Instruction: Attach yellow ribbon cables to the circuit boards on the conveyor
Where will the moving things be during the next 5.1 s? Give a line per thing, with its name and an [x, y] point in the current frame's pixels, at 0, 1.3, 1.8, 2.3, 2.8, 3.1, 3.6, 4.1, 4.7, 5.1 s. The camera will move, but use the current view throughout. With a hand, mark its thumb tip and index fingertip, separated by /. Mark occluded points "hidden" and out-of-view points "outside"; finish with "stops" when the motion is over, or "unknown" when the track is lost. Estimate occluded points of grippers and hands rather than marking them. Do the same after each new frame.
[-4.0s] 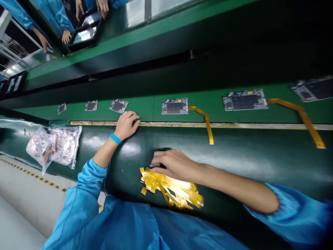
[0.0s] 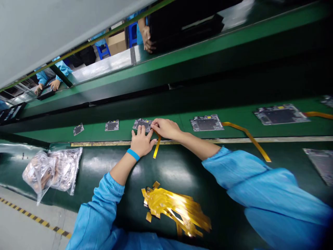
dark circuit board: [112, 126] [112, 126] [112, 126] [112, 126] [112, 126] [122, 125] [138, 119] [148, 119] [156, 117] [165, 117]
yellow ribbon cable: [159, 140] [165, 137] stops
yellow ribbon cable: hidden hidden hidden [151, 167] [152, 159] [152, 142] [157, 130] [158, 129] [165, 129] [170, 129]
metal tweezers: [155, 125] [149, 187] [151, 186] [154, 160] [150, 148] [153, 132] [158, 119] [158, 117] [165, 116] [170, 117]
left hand: [155, 140]/[152, 129] [128, 140]/[129, 137] [128, 140]/[129, 137] [135, 148]/[135, 153] [139, 146]/[138, 149] [131, 126]/[130, 128] [140, 122]/[139, 125] [143, 125]/[145, 126] [152, 128]/[155, 121] [155, 129]/[158, 123]
right hand: [152, 125]/[151, 126] [154, 198]/[153, 191] [149, 188]/[155, 195] [146, 161]/[153, 168] [142, 149]/[146, 154] [146, 133]/[147, 135] [153, 121]/[153, 124] [155, 120]/[154, 122] [162, 119]/[161, 121] [166, 120]/[166, 122]

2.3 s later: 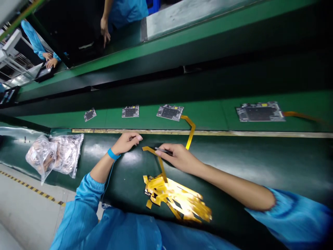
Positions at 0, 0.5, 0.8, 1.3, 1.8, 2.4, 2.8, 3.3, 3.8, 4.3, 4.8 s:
dark circuit board: [131, 112] [131, 112] [133, 111] [146, 107] [153, 108] [161, 106] [167, 106] [174, 106] [181, 105] [183, 104] [190, 104]
yellow ribbon cable: [159, 158] [159, 149] [160, 132] [171, 118] [173, 117] [182, 117] [188, 118] [195, 119] [205, 118] [205, 118] [215, 120]
metal tweezers: [163, 150] [159, 138] [163, 121] [170, 107] [170, 105] [178, 104] [184, 105] [191, 105] [198, 103] [200, 102] [205, 103]
left hand: [143, 137]/[142, 142] [147, 136]/[145, 139] [138, 113]/[137, 116] [148, 110]/[147, 113] [152, 113]/[154, 114] [163, 116]/[166, 110] [166, 118]/[169, 112] [172, 119]/[175, 112] [182, 121]/[183, 112] [189, 125]/[190, 113] [194, 126]/[194, 112]
right hand: [154, 151]/[160, 158] [151, 139]/[154, 143] [155, 122]/[155, 124] [164, 109]/[163, 112] [166, 108]/[165, 110] [175, 107]/[173, 109] [179, 108]/[178, 110] [187, 108]/[185, 110] [192, 106]/[192, 111] [194, 105]/[195, 112] [197, 106]/[199, 111]

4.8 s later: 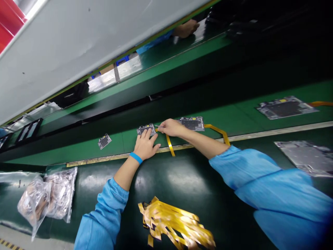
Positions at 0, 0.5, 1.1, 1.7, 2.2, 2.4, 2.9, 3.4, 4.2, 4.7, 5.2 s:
dark circuit board: [146, 131] [150, 130] [153, 130] [156, 129] [150, 135] stops
dark circuit board: [105, 141] [105, 141] [105, 141] [105, 141] [105, 141] [105, 141] [105, 141] [115, 141] [118, 139] [124, 139] [127, 139]
yellow ribbon cable: [168, 139] [172, 139] [180, 139] [186, 140] [168, 139] stops
metal tweezers: [161, 126] [165, 126] [167, 125] [173, 124] [158, 182] [150, 206] [143, 206] [139, 195] [143, 133] stops
left hand: [159, 145]/[157, 134] [167, 141]/[160, 130] [174, 140]/[164, 129] [171, 142]/[169, 133] [135, 147]/[137, 146] [135, 149]/[136, 149] [128, 147]/[129, 146] [126, 141]/[124, 135] [129, 138]/[128, 139] [127, 139]/[129, 141] [130, 141]/[133, 141]
right hand: [157, 129]/[160, 133] [161, 129]/[162, 132] [163, 126]/[163, 127] [169, 124]/[169, 126] [153, 185]/[155, 188] [149, 211]/[149, 213] [139, 210]/[144, 216] [132, 197]/[136, 202] [136, 137]/[138, 138] [138, 137]/[139, 137] [140, 136]/[142, 138]

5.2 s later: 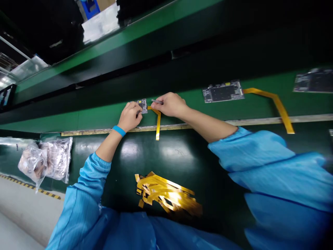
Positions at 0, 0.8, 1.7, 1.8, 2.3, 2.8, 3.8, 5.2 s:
dark circuit board: [138, 107] [143, 107] [151, 106] [153, 105] [187, 105] stops
yellow ribbon cable: [159, 115] [167, 113] [180, 116] [182, 115] [212, 108] stops
circuit board with silver shield: hidden hidden hidden hidden [323, 229] [323, 229] [271, 186] [132, 152]
metal tweezers: [157, 102] [163, 99] [172, 100] [174, 99] [248, 97] outside hidden hidden
left hand: [137, 112]/[141, 112] [162, 120]/[156, 107] [173, 119]/[164, 104] [174, 119]/[167, 104] [156, 130]/[155, 127] [154, 131]/[153, 129] [154, 134]/[155, 130] [121, 158]/[128, 153]
right hand: [151, 106]/[154, 109] [158, 104]/[159, 106] [165, 103]/[166, 104] [166, 102]/[167, 103] [220, 103]/[226, 102] [317, 206]/[316, 185] [277, 195]/[269, 161] [171, 154]/[159, 136]

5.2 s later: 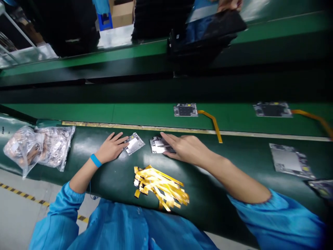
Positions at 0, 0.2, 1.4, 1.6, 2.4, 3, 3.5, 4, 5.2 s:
circuit board with silver shield: [161, 145] [161, 143] [169, 142] [171, 143] [165, 144] [162, 141] [162, 141] [162, 142] [158, 142]
circuit board with silver shield: [134, 144] [132, 144] [122, 141] stops
yellow ribbon cable: hidden hidden [221, 147] [251, 146] [228, 153] [203, 152] [203, 153] [202, 153] [186, 150]
metal tweezers: hidden [156, 158] [190, 154] [209, 146] [189, 147] [178, 146] [178, 145] [177, 143] [175, 145]
left hand: [123, 149]/[129, 145] [130, 155]/[130, 144] [160, 144]/[162, 142] [170, 146]/[176, 142] [164, 145]/[164, 146] [155, 157]/[162, 149] [156, 157]/[162, 150] [157, 160]/[163, 150] [168, 168]/[167, 149]
right hand: [166, 149]/[158, 134] [156, 158]/[152, 157] [177, 152]/[175, 156] [198, 146]/[193, 143] [180, 146]/[179, 150] [174, 146]/[171, 148] [172, 146]/[171, 150] [171, 146]/[172, 150] [169, 146]/[170, 151]

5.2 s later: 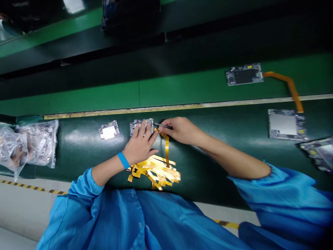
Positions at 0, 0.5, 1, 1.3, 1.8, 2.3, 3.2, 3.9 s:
circuit board with silver shield: [142, 128] [139, 127] [138, 127] [135, 130] [118, 98] stops
yellow ribbon cable: [167, 140] [164, 140] [162, 140] [157, 146] [114, 80] stops
yellow ribbon cable: hidden hidden hidden hidden hidden hidden [140, 154] [132, 145]
metal tweezers: [164, 126] [162, 128] [161, 129] [157, 130] [152, 126] [135, 160] [133, 141] [126, 129]
left hand: [158, 151]/[156, 131] [158, 151]/[155, 131] [158, 151]/[156, 132] [145, 152]/[144, 140] [113, 140]/[112, 132] [111, 138]/[113, 129] [115, 135]/[115, 134] [114, 146]/[116, 140]
right hand: [158, 128]/[160, 133] [156, 128]/[155, 129] [157, 127]/[159, 128] [150, 137]/[148, 124] [148, 127]/[148, 122] [132, 162]/[130, 160] [123, 145]/[126, 147] [122, 132]/[124, 135]

